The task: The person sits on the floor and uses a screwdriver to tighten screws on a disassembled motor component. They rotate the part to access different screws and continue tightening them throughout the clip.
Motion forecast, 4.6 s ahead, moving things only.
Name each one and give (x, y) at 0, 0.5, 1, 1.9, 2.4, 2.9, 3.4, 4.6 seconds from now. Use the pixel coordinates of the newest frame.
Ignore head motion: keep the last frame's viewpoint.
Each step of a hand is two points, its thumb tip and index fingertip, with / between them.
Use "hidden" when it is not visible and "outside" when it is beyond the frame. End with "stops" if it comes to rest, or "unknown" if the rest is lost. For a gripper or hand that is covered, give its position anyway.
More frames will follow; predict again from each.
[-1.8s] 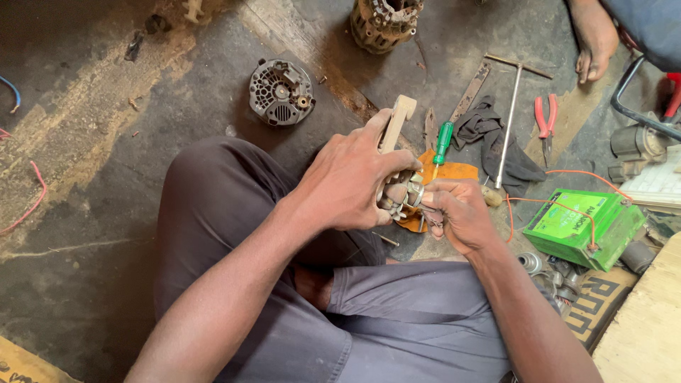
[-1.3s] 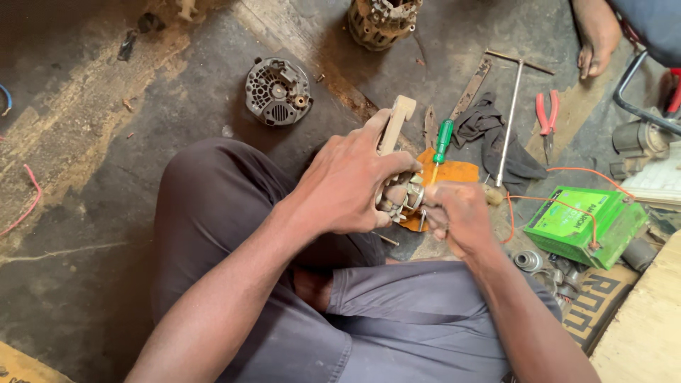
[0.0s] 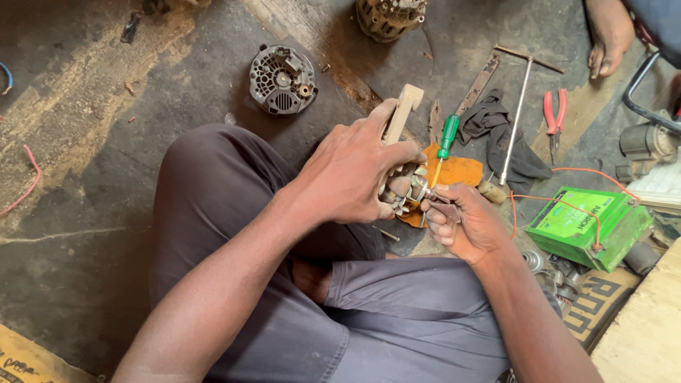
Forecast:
small reddish-brown sandpaper piece: (446, 210) (459, 204) (475, 197) (434, 200) (433, 191) (437, 201) hidden (426, 202)
left hand: (387, 206)/(416, 158) (389, 212)/(418, 159) (390, 209)/(439, 138) (386, 203)/(417, 152) (390, 193)/(414, 144) (391, 192)/(414, 141) (388, 196)/(413, 143) (393, 192)/(413, 146)
right hand: (442, 188)/(429, 206) (430, 202)/(424, 200) (451, 194)/(451, 174) (442, 170)/(426, 182) (443, 173)/(425, 190) (426, 182)/(421, 196) (428, 190)/(423, 190) (444, 180)/(426, 191)

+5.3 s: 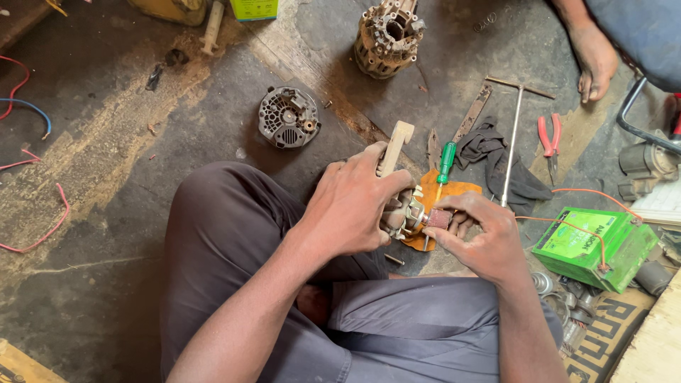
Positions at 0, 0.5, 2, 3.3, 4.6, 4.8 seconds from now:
small reddish-brown sandpaper piece: (439, 219) (434, 221) (435, 218) (441, 232) (442, 230) (431, 231)
right hand: (429, 234)/(440, 206) (423, 234)/(433, 210) (429, 222)/(422, 220) (438, 205)/(430, 234) (450, 208)/(435, 228) (444, 219)/(431, 213)

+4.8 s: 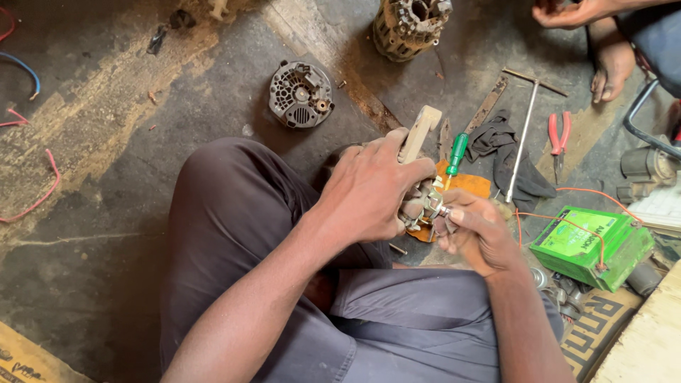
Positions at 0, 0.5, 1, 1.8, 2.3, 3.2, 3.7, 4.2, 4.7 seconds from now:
small reddish-brown sandpaper piece: (444, 224) (457, 210) (451, 211) (442, 212) (446, 209) (446, 215) (427, 217) (440, 230) (437, 223)
left hand: (404, 214)/(429, 172) (403, 217)/(429, 170) (407, 212)/(430, 172) (405, 210)/(430, 168) (405, 211)/(429, 172) (408, 218)/(428, 171) (406, 217)/(426, 171) (408, 219)/(428, 166) (400, 228)/(432, 165)
right hand: (458, 214)/(444, 206) (448, 227)/(453, 199) (447, 212)/(438, 214) (447, 227)/(451, 197) (448, 227)/(457, 196) (443, 221)/(449, 205) (447, 208)/(441, 221) (450, 200)/(441, 218) (463, 201)/(441, 203)

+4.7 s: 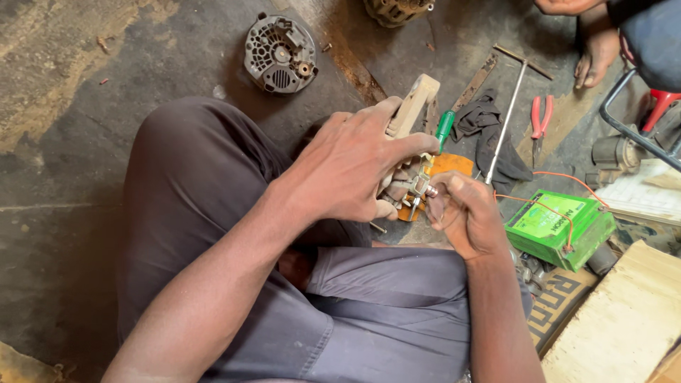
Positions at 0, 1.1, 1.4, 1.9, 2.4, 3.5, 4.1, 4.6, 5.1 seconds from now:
alternator rotor with metal front housing: (398, 170) (414, 169) (412, 171) (417, 166) (419, 167) (408, 167) (417, 168) (434, 163) (430, 167)
small reddish-brown sandpaper piece: (437, 203) (527, 179) (536, 182) (522, 167) (476, 160) (451, 162) (451, 162) hidden hidden
orange-red battery lead wire: (575, 179) (575, 179) (575, 179) (575, 179) (575, 179) (570, 185) (593, 189) (558, 172) (575, 194)
left hand: (392, 208)/(430, 141) (417, 223)/(446, 144) (406, 223)/(444, 149) (411, 218)/(449, 144) (413, 225)/(453, 150) (400, 213)/(441, 137) (408, 216)/(448, 136) (434, 221)/(481, 117) (435, 207)/(475, 110)
right hand: (456, 182)/(433, 183) (511, 166)/(486, 178) (494, 171)/(487, 169) (465, 176)/(471, 170) (426, 185)/(444, 166) (498, 215)/(512, 207) (506, 207)/(520, 199) (482, 188)/(500, 163) (436, 192)/(463, 129)

